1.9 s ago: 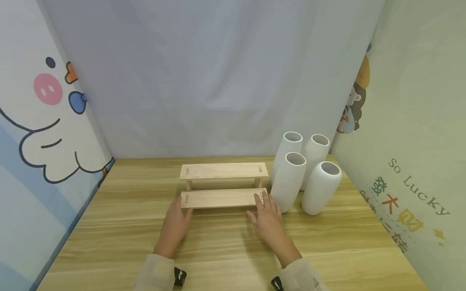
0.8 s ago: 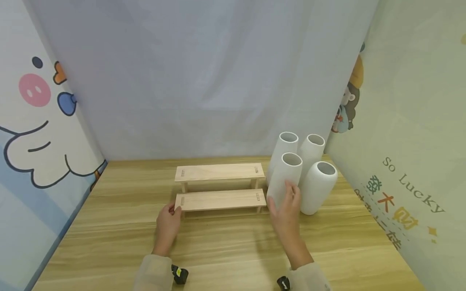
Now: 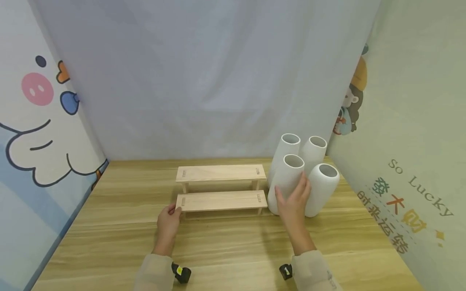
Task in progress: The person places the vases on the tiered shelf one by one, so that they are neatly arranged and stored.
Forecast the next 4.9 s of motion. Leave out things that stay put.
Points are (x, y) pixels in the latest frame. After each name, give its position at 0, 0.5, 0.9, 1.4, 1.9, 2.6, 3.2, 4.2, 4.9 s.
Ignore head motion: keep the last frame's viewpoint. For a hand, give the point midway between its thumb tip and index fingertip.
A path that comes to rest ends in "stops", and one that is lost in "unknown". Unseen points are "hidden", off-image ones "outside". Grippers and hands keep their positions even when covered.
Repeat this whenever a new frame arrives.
tall white ceramic vase: (285, 184) (286, 184) (286, 184) (286, 184) (285, 184) (287, 184) (285, 179) (257, 172) (231, 169)
right hand: (283, 178) (284, 175) (285, 173) (284, 173) (284, 172) (285, 172) (284, 166) (256, 159) (230, 156)

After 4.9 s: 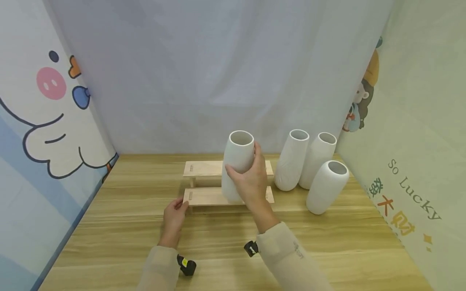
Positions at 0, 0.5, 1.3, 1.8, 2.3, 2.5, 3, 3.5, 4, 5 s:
tall white ceramic vase: (238, 166) (224, 166) (207, 168) (205, 169) stops
right hand: (238, 153) (224, 153) (208, 155) unknown

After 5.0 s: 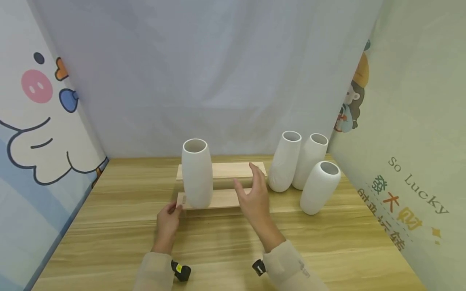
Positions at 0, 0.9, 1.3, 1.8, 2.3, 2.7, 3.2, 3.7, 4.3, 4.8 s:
right hand: (239, 169) (276, 175) (294, 176) (310, 176) (322, 176) (323, 175) (320, 174) (321, 174) (321, 174) (314, 171)

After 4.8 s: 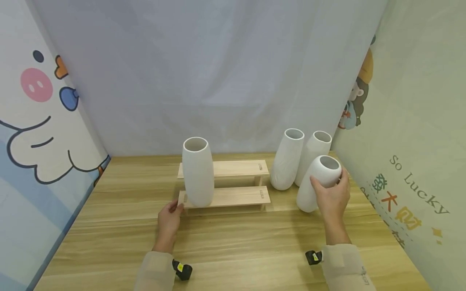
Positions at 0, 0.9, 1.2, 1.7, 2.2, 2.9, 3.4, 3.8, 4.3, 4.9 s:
short rounded white vase: (319, 182) (308, 177) (303, 174) (290, 172) (277, 171) (261, 172) (258, 173) stops
right hand: (317, 170) (308, 165) (303, 162) (291, 160) (277, 159) (261, 159) unknown

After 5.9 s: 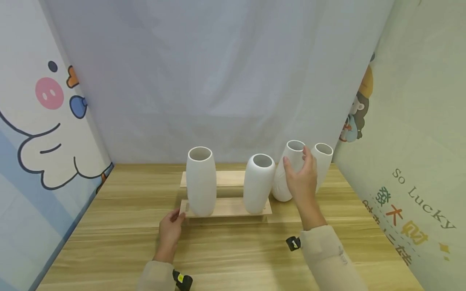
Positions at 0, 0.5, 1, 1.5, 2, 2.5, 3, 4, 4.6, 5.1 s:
tapered textured white vase: (286, 170) (286, 170) (288, 171) (288, 171) (288, 171) (288, 171) (287, 170) (289, 148) (280, 140) (266, 134)
right hand: (289, 152) (293, 149) (291, 149) (290, 148) (290, 149) (289, 149) (286, 149) (290, 123) (281, 114) (268, 109)

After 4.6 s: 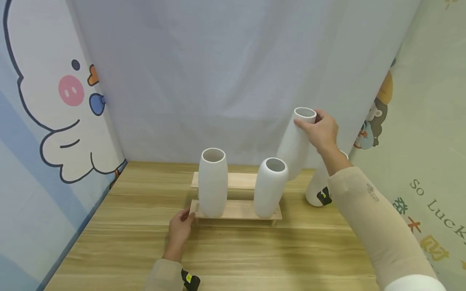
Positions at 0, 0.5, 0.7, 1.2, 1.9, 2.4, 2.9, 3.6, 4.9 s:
tapered textured white vase: (293, 144) (280, 138) (274, 136) (255, 134) (237, 137) (229, 140) (223, 141) (215, 140) (214, 141)
right hand: (296, 118) (282, 112) (276, 112) (255, 108) (235, 111) (226, 113) (218, 115) (212, 118) (212, 118)

